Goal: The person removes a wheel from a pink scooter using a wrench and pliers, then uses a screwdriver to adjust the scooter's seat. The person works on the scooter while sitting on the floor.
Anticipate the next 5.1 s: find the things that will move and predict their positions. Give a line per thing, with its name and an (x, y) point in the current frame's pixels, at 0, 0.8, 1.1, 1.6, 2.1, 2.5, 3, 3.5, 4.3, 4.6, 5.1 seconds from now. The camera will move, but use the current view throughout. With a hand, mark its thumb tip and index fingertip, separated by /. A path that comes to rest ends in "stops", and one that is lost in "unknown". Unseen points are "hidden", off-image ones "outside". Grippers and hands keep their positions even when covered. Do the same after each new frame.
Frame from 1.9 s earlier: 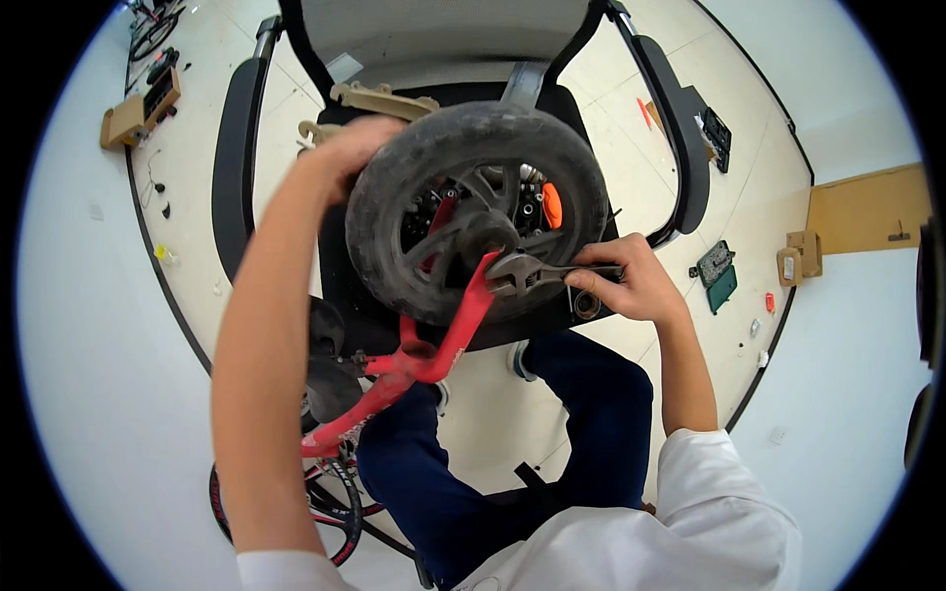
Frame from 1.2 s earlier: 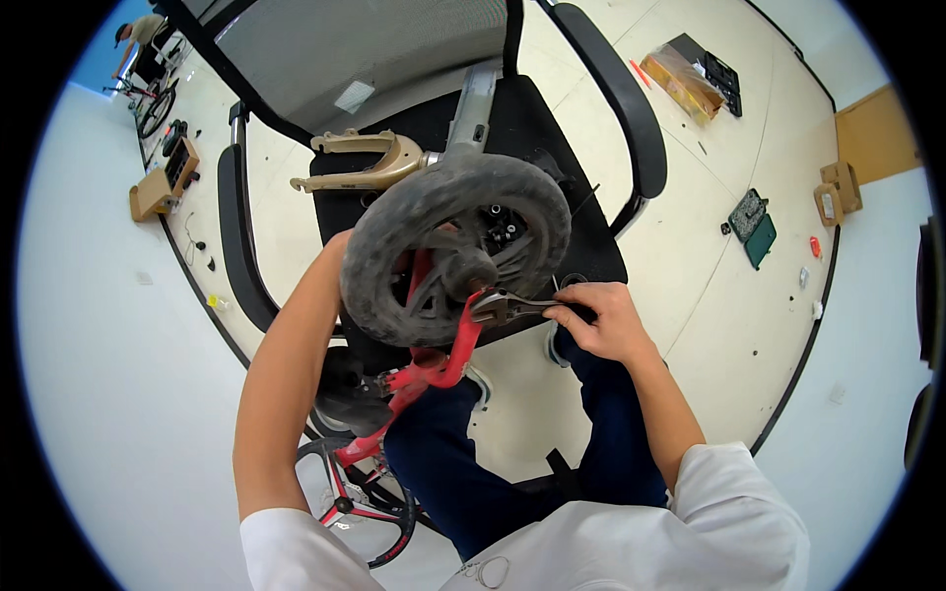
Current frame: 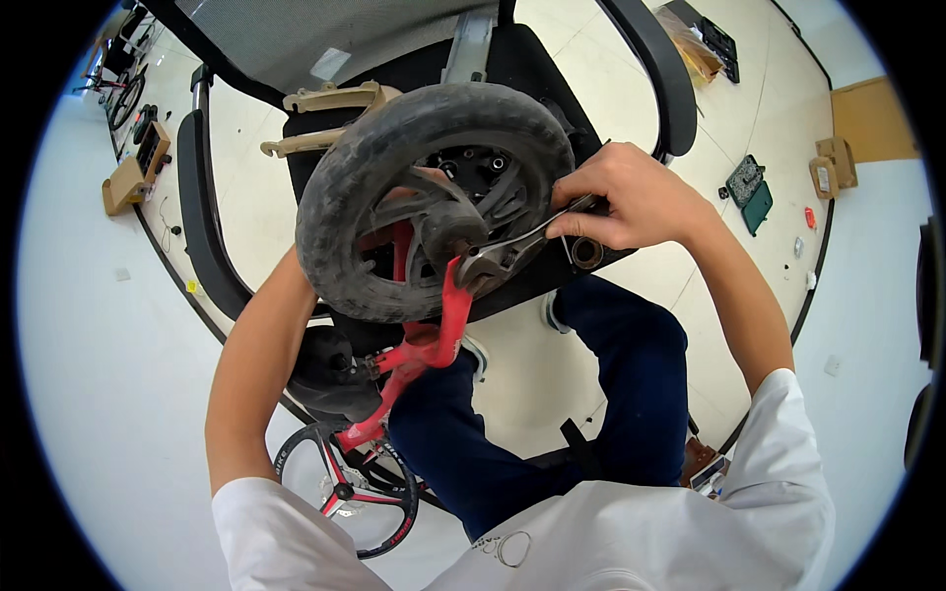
worn gray scooter wheel: (436, 204) (467, 257) (506, 321) (515, 303) (562, 295) (561, 304) (550, 301) stops
pink scooter frame with black seat: (414, 355) (418, 366) (458, 384) (442, 412) (466, 335) (464, 318) (458, 317) stops
adjustable wrench: (520, 244) (537, 338) (537, 367) (546, 329) hidden hidden hidden hidden hidden hidden hidden
left hand: (426, 189)/(438, 189) (457, 239)/(466, 206) (514, 278)/(499, 276) (497, 260)/(484, 262) (497, 286)/(504, 281) (466, 256)/(488, 280) (484, 283)/(481, 287) (495, 282)/(489, 292) (494, 296)/(489, 287) (490, 285)/(486, 281) (493, 295)/(488, 289)
right hand: (558, 233)/(569, 215) (556, 365)/(573, 339) (544, 352)/(567, 355) (500, 340)/(514, 320) (542, 309)/(549, 286) (537, 318)/(542, 292) (529, 319)/(532, 306) (528, 320)/(532, 307) (525, 317)/(529, 305) (526, 315)/(530, 303) (529, 313)/(533, 296)

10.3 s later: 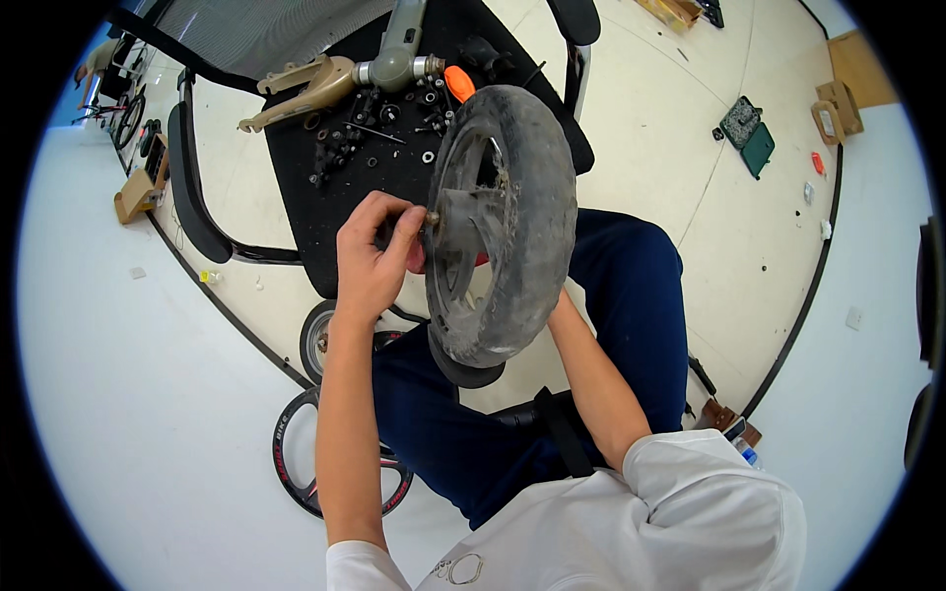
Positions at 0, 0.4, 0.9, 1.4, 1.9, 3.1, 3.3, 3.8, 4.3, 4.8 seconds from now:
worn gray scooter wheel: (503, 226) (503, 227) (505, 225) (501, 226) (502, 228) (499, 229) (503, 231) (377, 239) (362, 207) (430, 167)
pink scooter frame with black seat: (417, 260) (416, 260) (420, 262) (417, 261) (416, 260) (418, 265) (418, 258) (448, 259) (430, 256) (499, 231)
small axle nut: (427, 217) (424, 220) (428, 218) (427, 220) (415, 222) (422, 222) (371, 210) hidden hidden hidden
left hand: (419, 217)/(416, 218) (421, 218)/(420, 220) (427, 224)/(421, 216) (421, 223)/(418, 216) (403, 207)/(404, 218) (418, 221)/(419, 225) (362, 201)/(373, 205) (378, 224)/(373, 283) (616, 182)/(616, 193) (574, 198)/(577, 197)
right hand: (490, 245)/(491, 232) (490, 245)/(490, 233) (493, 245)/(493, 229) (489, 245)/(491, 232) (497, 240)/(492, 229) (495, 240)/(491, 229) (494, 241)/(491, 230) (429, 273)/(446, 247) (485, 201)/(493, 199) (511, 184)/(516, 188)

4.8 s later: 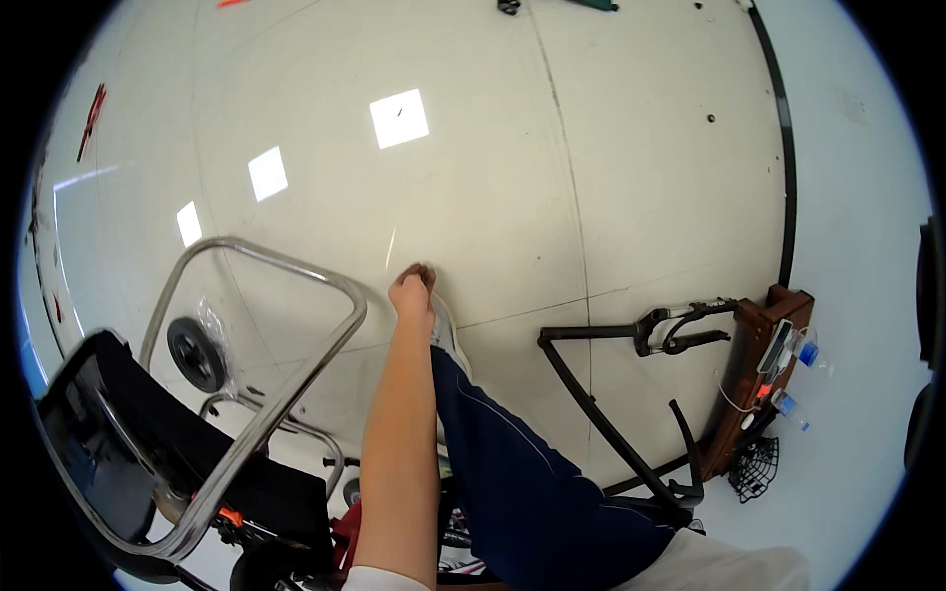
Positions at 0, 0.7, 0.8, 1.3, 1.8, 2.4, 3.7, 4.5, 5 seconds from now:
worn gray scooter wheel: (269, 569) (341, 533) (336, 506) (349, 498) (348, 590) (471, 362) (385, 269) stops
pink scooter frame with black seat: (346, 535) (391, 561) (385, 557) (357, 535) (368, 525) (371, 531) (384, 493) (390, 570) (394, 505)
adjustable wrench: hidden hidden hidden hidden hidden (347, 510) (374, 489) outside outside
left hand: (413, 273)/(417, 263) (466, 298)/(459, 278) (533, 439)/(504, 386) (368, 586)/(370, 567) outside/(406, 579) (479, 385)/(509, 377) (426, 508)/(421, 502) (397, 577)/(393, 565) (406, 543)/(402, 529)
right hand: (315, 462)/(325, 439) (343, 510)/(349, 491) (349, 528)/(353, 509) (339, 535)/(346, 525) (379, 479)/(349, 479) (358, 522)/(373, 504) (380, 490)/(403, 476) outside/(421, 563) (381, 571)/(382, 545)

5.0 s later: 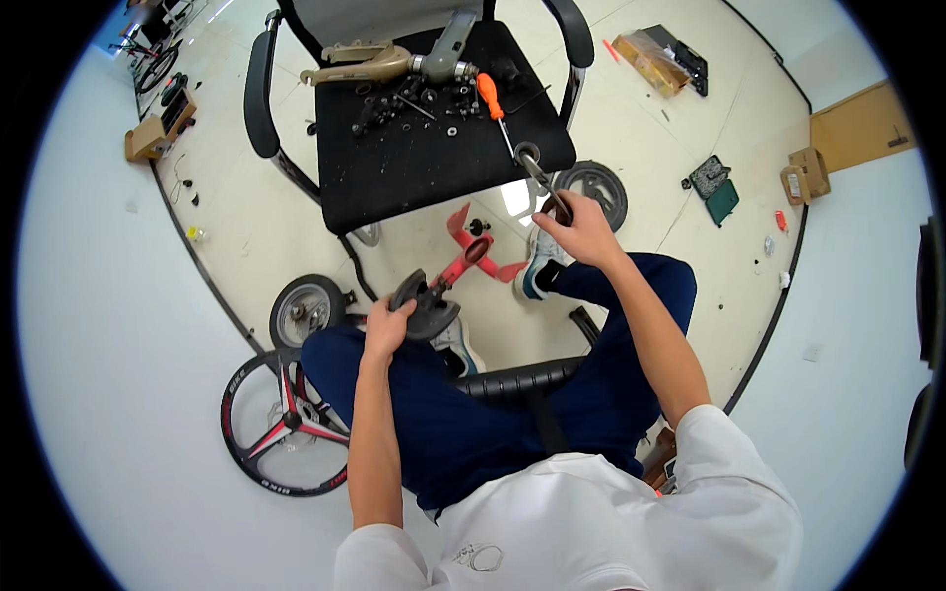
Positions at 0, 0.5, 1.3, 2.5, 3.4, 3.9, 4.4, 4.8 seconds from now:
adjustable wrench: (545, 185) (400, 141) (412, 142) stops
orange-handled screwdriver: (494, 106) (494, 106) (503, 105) (412, 260) (416, 261) (417, 273) (403, 275) (413, 269)
left hand: (412, 299)/(407, 298) (419, 297)/(416, 294) (405, 293)/(402, 292) (420, 274)/(416, 278) (424, 272)/(418, 274) stops
right hand: (533, 217)/(546, 214) (420, 152)/(427, 141) (495, 101)/(516, 90) (425, 268)/(420, 247) (425, 265)/(431, 240) (451, 261)/(437, 266) (417, 274)/(415, 253) (423, 269)/(428, 249)

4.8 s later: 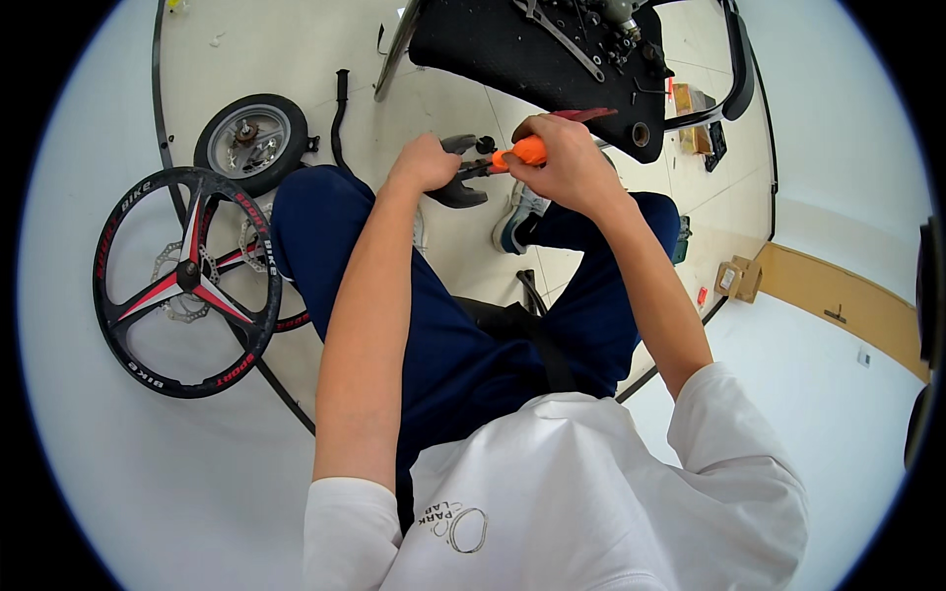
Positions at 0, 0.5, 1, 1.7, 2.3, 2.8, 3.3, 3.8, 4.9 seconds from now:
pink scooter frame with black seat: (485, 167) (487, 166) (487, 167) (491, 166) (491, 165) (481, 169) (478, 168) (497, 183) (504, 162)
orange-handled screwdriver: (516, 155) (521, 154) (523, 155) (530, 153) (529, 154) (509, 167) (501, 167) (521, 171) (523, 164)
left hand: (458, 160)/(435, 158) (457, 158)/(435, 158) (457, 157)/(436, 156) (457, 158)/(436, 155) (459, 158)/(437, 155) (461, 162)/(439, 160) (450, 163)/(443, 142) (467, 167)/(463, 144) (472, 155)/(472, 133)
right hand: (511, 161)/(524, 144) (513, 160)/(528, 145) (518, 159)/(531, 144) (520, 157)/(536, 140) (519, 156)/(538, 142) (513, 177)/(511, 150) (512, 190)/(506, 173) (518, 173)/(557, 188) (538, 177)/(544, 159)

